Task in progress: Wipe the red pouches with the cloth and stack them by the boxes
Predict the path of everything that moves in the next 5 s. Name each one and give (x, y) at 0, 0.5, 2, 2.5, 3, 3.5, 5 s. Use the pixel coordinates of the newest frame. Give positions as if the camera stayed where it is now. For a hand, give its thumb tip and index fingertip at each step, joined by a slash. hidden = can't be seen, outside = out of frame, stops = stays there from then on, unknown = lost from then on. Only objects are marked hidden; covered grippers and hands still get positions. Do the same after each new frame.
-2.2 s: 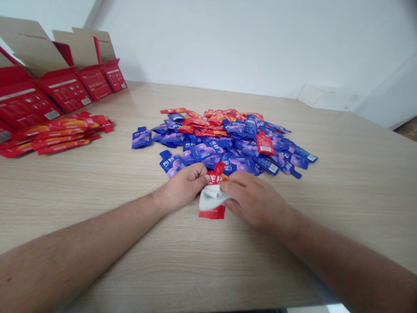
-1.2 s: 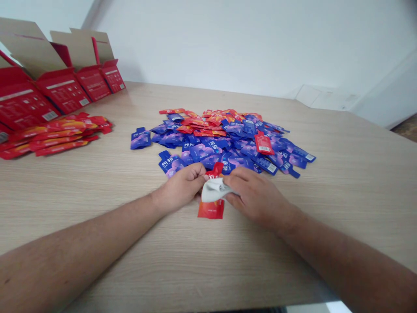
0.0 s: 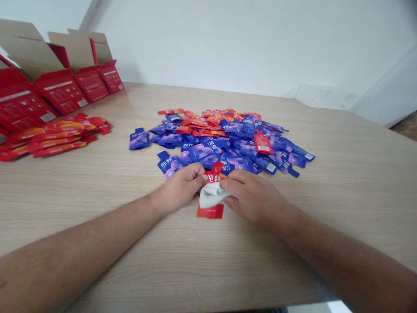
white cloth: (212, 195) (215, 185) (209, 207) (216, 185) (209, 205) (216, 185) (231, 168)
red pouch: (212, 183) (211, 199) (212, 191) (211, 200) (212, 188) (211, 200) (214, 199)
right hand: (225, 196)/(221, 190) (227, 192)/(222, 184) (222, 202)/(220, 198) (226, 192)/(222, 185) (223, 202)/(220, 197) (226, 193)/(222, 185) (233, 172)/(234, 166)

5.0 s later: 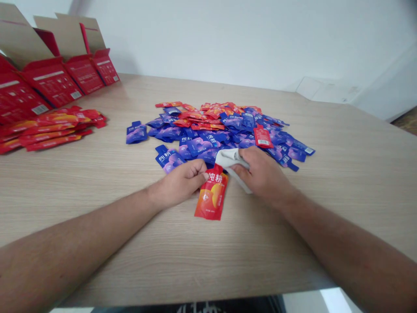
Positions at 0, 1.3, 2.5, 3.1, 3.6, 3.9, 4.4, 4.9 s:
white cloth: (230, 162) (236, 184) (224, 169) (221, 171) (216, 180) (217, 181) (216, 181) (209, 206)
red pouch: (212, 193) (217, 190) (215, 188) (215, 187) (214, 195) (214, 195) (214, 195) (214, 179)
right hand: (232, 165)/(233, 160) (227, 175)/(224, 171) (229, 177)/(229, 171) (229, 178)/(228, 173) (228, 184)/(226, 179) (227, 186)/(226, 180) (227, 187)/(226, 182) (224, 199)/(222, 196)

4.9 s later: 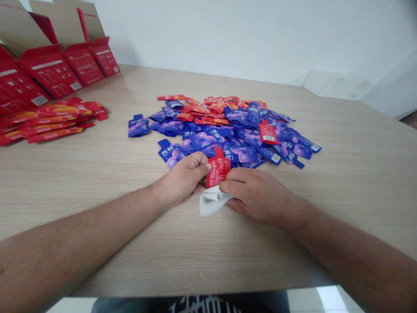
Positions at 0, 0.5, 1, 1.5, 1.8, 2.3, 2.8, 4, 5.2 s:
white cloth: (212, 201) (227, 167) (219, 178) (219, 178) (218, 184) (229, 165) (220, 178) (223, 169) (229, 175)
red pouch: (218, 175) (218, 180) (217, 193) (217, 192) (216, 197) (217, 183) (216, 193) (215, 185) hidden
left hand: (215, 166)/(207, 168) (214, 165)/(206, 167) (216, 167)/(208, 171) (218, 168)/(208, 173) (218, 168)/(209, 173) (217, 168)/(209, 173) (217, 170)/(209, 175) (215, 169)/(206, 171) (66, 97)/(68, 97)
right hand: (227, 195)/(225, 191) (233, 177)/(233, 172) (230, 182)/(230, 178) (230, 181)/(229, 176) (229, 184)/(229, 179) (233, 173)/(234, 169) (231, 180)/(231, 176) (232, 175)/(233, 172) (231, 175)/(229, 170)

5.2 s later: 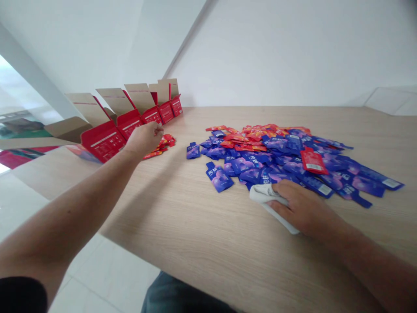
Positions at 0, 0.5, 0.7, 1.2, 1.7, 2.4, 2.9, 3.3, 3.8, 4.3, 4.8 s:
white cloth: (267, 198) (258, 196) (256, 196) (260, 205) (255, 202) (270, 189) (270, 183) (253, 200) (257, 198) (265, 188) (252, 207)
red pouch: (313, 161) (313, 161) (313, 161) (315, 166) (285, 170) (240, 177) (254, 196) (257, 189) (254, 210) (256, 201) (259, 191)
left hand: (162, 134)/(161, 133) (234, 159)/(236, 158) (263, 159)/(266, 158) (329, 162)/(316, 153) (314, 162)/(314, 155) (240, 169)/(238, 171) (254, 182)/(248, 187) (260, 189)/(250, 191) stops
right hand: (270, 198)/(268, 194) (264, 200)/(261, 192) (261, 201)/(259, 192) (254, 201)/(251, 189) (255, 202)/(250, 188) (270, 188)/(273, 189) (275, 186)/(280, 185) (266, 207)/(265, 202) (269, 203)/(269, 200) (270, 197)/(272, 194) (266, 208)/(266, 204)

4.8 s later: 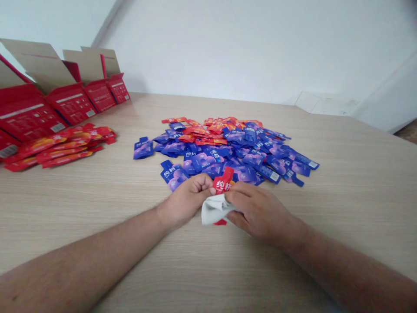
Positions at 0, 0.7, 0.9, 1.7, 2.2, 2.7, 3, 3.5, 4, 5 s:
white cloth: (215, 210) (218, 203) (223, 192) (215, 212) (231, 183) (218, 206) (224, 191) (222, 195) (227, 187) (227, 187)
red pouch: (222, 190) (221, 188) (217, 206) (221, 193) (219, 200) (221, 189) (217, 205) (217, 209) (218, 202) (218, 203)
right hand: (229, 207)/(228, 203) (230, 204)/(228, 199) (231, 200)/(232, 194) (229, 209)/(228, 204) (235, 192)/(237, 189) (230, 205)/(231, 200) (232, 198)/(234, 194) (232, 199)/(233, 195) (233, 195)/(236, 192) (232, 196)/(235, 192)

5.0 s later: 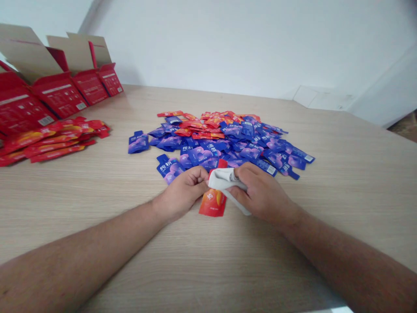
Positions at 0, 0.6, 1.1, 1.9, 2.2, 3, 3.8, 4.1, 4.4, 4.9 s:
white cloth: (223, 180) (211, 206) (209, 212) (213, 202) (226, 177) (230, 172) (229, 173) (217, 193) (214, 202) (213, 203)
red pouch: (215, 196) (218, 184) (218, 187) (217, 183) (216, 191) (217, 190) (216, 190) (218, 179) (218, 183) (218, 183)
right hand: (229, 189)/(232, 185) (223, 206)/(222, 200) (222, 210)/(220, 203) (223, 205)/(223, 198) (229, 187)/(231, 181) (232, 181)/(235, 176) (230, 183)/(234, 177) (225, 197)/(226, 190) (224, 202)/(226, 197) (225, 203)/(225, 197)

